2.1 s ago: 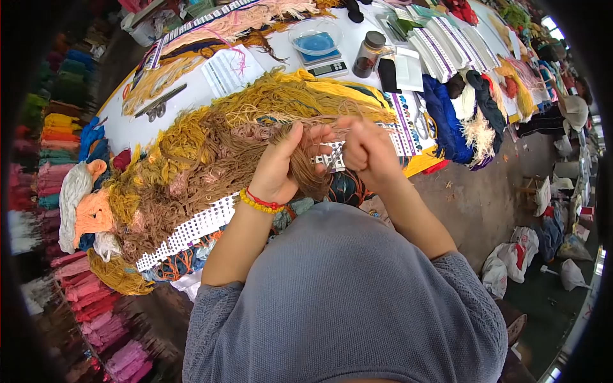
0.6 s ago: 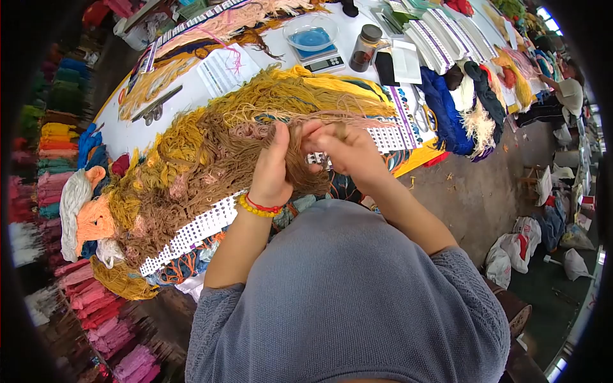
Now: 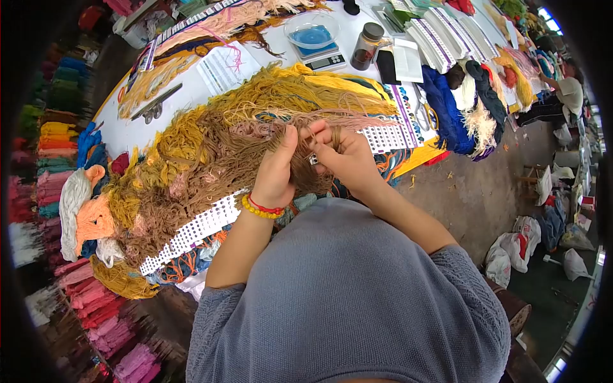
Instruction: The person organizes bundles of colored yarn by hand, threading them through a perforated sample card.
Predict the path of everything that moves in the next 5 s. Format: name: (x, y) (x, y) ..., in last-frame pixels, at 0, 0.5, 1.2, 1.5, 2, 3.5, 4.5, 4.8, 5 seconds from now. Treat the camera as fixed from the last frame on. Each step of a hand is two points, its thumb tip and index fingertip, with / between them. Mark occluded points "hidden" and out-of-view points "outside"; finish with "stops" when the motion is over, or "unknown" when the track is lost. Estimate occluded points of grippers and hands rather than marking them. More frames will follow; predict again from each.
large brown yarn bundle: (295, 155) (295, 154) (295, 155) (285, 145) (284, 143) (273, 146) (224, 141) (285, 146) (289, 144)
thin bunch of brown yarn strands: hidden hidden hidden hidden hidden (331, 129) (397, 108) (366, 121) (367, 122)
left hand: (287, 125)/(323, 125) (291, 125)/(323, 126) (291, 129)/(323, 132) (297, 131)/(324, 132) (312, 142)/(316, 130) (271, 150)/(275, 158) (248, 133)/(253, 132) (323, 144)/(323, 147) (325, 143)/(328, 145)
right hand: (313, 145)/(312, 147) (318, 145)/(316, 148) (322, 147)/(321, 145) (311, 159)/(312, 157) (317, 152)/(318, 154) (354, 123)/(357, 123) (379, 112)/(379, 112) (331, 140)/(332, 141) (333, 142)/(334, 139)

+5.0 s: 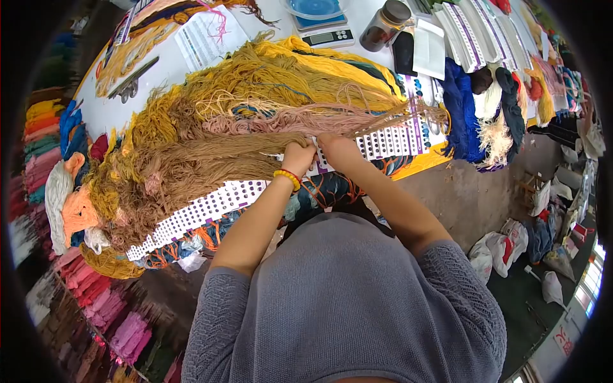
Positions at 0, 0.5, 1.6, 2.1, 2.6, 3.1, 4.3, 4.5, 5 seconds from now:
large brown yarn bundle: (271, 145) (275, 145) (272, 148) (203, 155) (238, 151) (228, 193) (218, 207) (222, 210) (233, 212)
thin bunch of brown yarn strands: (369, 125) (368, 127) (353, 137) (269, 152) hidden hidden hidden hidden hidden
left hand: (315, 146)/(318, 149) (316, 143)/(318, 144) (313, 144)/(318, 145) (203, 156)/(199, 166) (281, 144)/(297, 140) (250, 188)/(274, 178) (248, 211)/(257, 193) (231, 200)/(261, 189) (213, 192)/(265, 188)
right hand: (324, 145)/(326, 142) (322, 145)/(325, 139) (321, 156)/(323, 148) (314, 157)/(319, 137) (295, 167)/(293, 158) (290, 198)/(283, 193) (286, 209)/(283, 210) (272, 221)/(270, 219) (268, 221)/(269, 218)

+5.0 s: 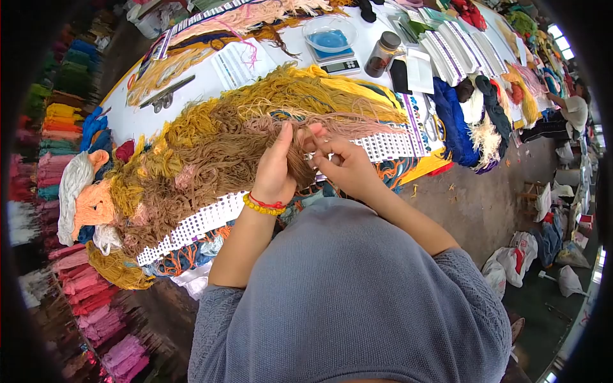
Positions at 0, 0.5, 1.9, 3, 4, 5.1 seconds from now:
large brown yarn bundle: (291, 148) (295, 148) (288, 142) (286, 139) (195, 135) (309, 139)
thin bunch of brown yarn strands: hidden hidden hidden (328, 139) (448, 119) (391, 127)
left hand: (283, 123)/(319, 128) (288, 124)/(326, 129) (297, 126)/(325, 129) (316, 144)/(318, 128) (211, 123)/(215, 122) (344, 144)/(346, 146)
right hand: (318, 159)/(317, 159) (321, 141)/(316, 142) (316, 159)/(317, 156) (325, 152)/(326, 152) (456, 107)/(453, 109) (348, 142)/(351, 138)

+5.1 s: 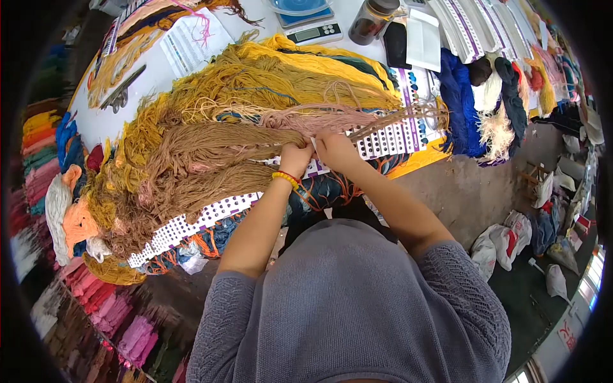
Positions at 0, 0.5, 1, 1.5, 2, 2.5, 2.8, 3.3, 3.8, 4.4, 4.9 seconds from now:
large brown yarn bundle: (268, 142) (269, 139) (267, 146) (207, 149) (210, 171) (208, 223) (201, 228) (196, 233) stops
thin bunch of brown yarn strands: (375, 124) (372, 128) (356, 136) (268, 154) hidden hidden hidden hidden hidden hidden hidden
left hand: (313, 144)/(315, 147) (302, 150)/(297, 148) (306, 145)/(315, 147) (210, 162)/(205, 171) (238, 164)/(262, 160) (205, 215)/(245, 205) (207, 236)/(240, 216) (222, 251)/(223, 210) (228, 251)/(220, 205) (217, 241)/(220, 212) (222, 239)/(224, 210)
right hand: (316, 145)/(321, 138) (322, 149)/(329, 141) (318, 157)/(322, 152) (312, 156)/(316, 138) (275, 176)/(274, 167) (246, 227)/(244, 219) (244, 238)/(245, 235) (246, 245)/(245, 243) (247, 245)/(246, 240) (252, 226)/(251, 229) (245, 245)/(246, 244)

